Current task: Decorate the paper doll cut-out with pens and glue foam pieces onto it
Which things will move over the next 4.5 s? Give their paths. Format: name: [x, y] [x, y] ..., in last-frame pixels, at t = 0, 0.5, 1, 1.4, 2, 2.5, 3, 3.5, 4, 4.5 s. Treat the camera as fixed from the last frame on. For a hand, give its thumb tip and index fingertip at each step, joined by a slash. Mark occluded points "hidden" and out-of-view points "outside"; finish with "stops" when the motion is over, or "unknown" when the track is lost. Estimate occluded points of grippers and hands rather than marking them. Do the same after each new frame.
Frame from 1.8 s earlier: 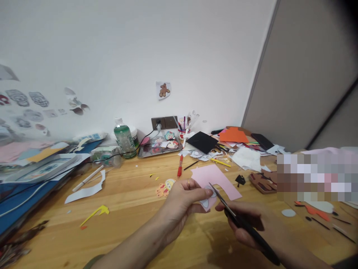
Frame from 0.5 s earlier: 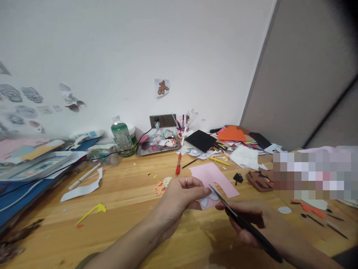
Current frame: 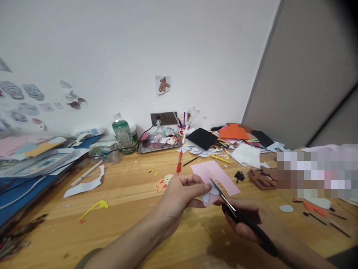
black-handled scissors: [236, 214] [236, 214] [237, 214] [237, 214] [234, 211] [234, 212] [245, 229] [240, 229] [240, 226] [244, 227]
small pink piece with white paper template: [210, 195] [212, 195] [213, 197] [213, 198] [211, 189] [209, 191] [216, 206] [213, 204] [212, 200] [208, 194]
left hand: [214, 186]/[207, 191] [213, 187]/[208, 192] [214, 188]/[210, 193] [215, 191]/[209, 197] [215, 184]/[212, 188] [216, 190]/[214, 193] [223, 207]/[222, 207] [220, 199]/[217, 202] stops
right hand: [232, 228]/[210, 208] [228, 227]/[210, 206] [231, 228]/[218, 221] [231, 230]/[215, 216] [222, 222]/[211, 203] [223, 225]/[211, 204] [240, 246]/[226, 222] [229, 239]/[216, 219] [233, 240]/[215, 217] [236, 242]/[223, 221]

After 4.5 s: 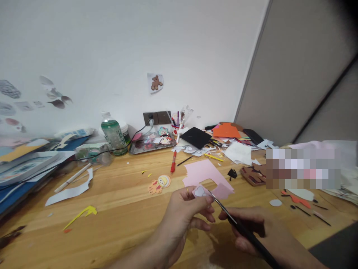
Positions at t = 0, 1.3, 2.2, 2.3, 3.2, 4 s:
small pink piece with white paper template: [202, 194] [207, 192] [211, 194] stops
left hand: [213, 198]/[211, 202] [213, 197]/[212, 203] [213, 198]/[211, 200] [212, 198]/[211, 199] [214, 198]/[214, 199] [211, 192]/[208, 193]
right hand: [229, 241]/[217, 220] [229, 240]/[213, 220] [234, 245]/[215, 215] [232, 243]/[214, 212] [232, 241]/[210, 213] [231, 241]/[214, 218]

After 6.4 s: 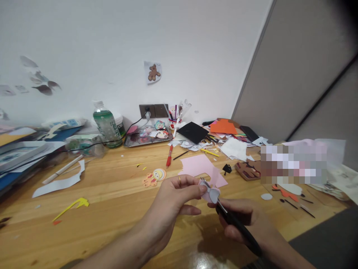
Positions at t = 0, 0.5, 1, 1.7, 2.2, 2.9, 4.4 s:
small pink piece with white paper template: [209, 192] [211, 194] [209, 196] [206, 200] [200, 196] [199, 189] [200, 190]
right hand: [221, 233]/[206, 212] [225, 232]/[221, 230] [224, 233]/[210, 210] [222, 233]/[205, 208] [223, 235]/[209, 213] [217, 228]/[203, 200] [223, 230]/[202, 205]

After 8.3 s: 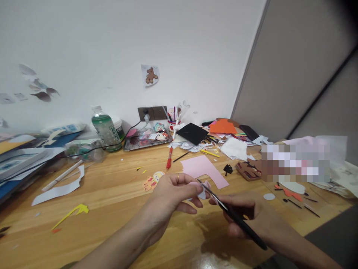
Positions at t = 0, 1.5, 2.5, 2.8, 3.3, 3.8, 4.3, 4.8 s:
small pink piece with white paper template: [201, 190] [195, 183] [197, 180] [198, 181] [201, 180] [201, 182] [202, 183] [204, 184]
left hand: [206, 187]/[204, 191] [205, 186]/[204, 188] [203, 183]/[201, 185] [205, 185]/[203, 187] [202, 183]/[200, 184] [203, 185]/[201, 189] stops
right hand: [223, 232]/[204, 203] [216, 224]/[201, 199] [220, 229]/[204, 203] stops

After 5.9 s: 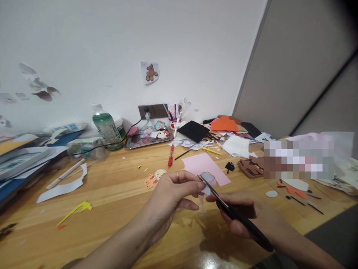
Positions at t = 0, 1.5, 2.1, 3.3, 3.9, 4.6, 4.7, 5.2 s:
left hand: [206, 186]/[204, 187] [212, 189]/[210, 191] [206, 182]/[201, 184] [206, 181]/[201, 184] [211, 190]/[209, 191] [207, 182]/[200, 186] [207, 182]/[201, 185] [208, 183]/[204, 185]
right hand: [226, 225]/[205, 203] [227, 228]/[206, 206] [226, 228]/[205, 203] [227, 229]/[203, 202] [236, 228]/[205, 208] [232, 228]/[204, 208] [229, 226]/[204, 207] [226, 226]/[203, 205]

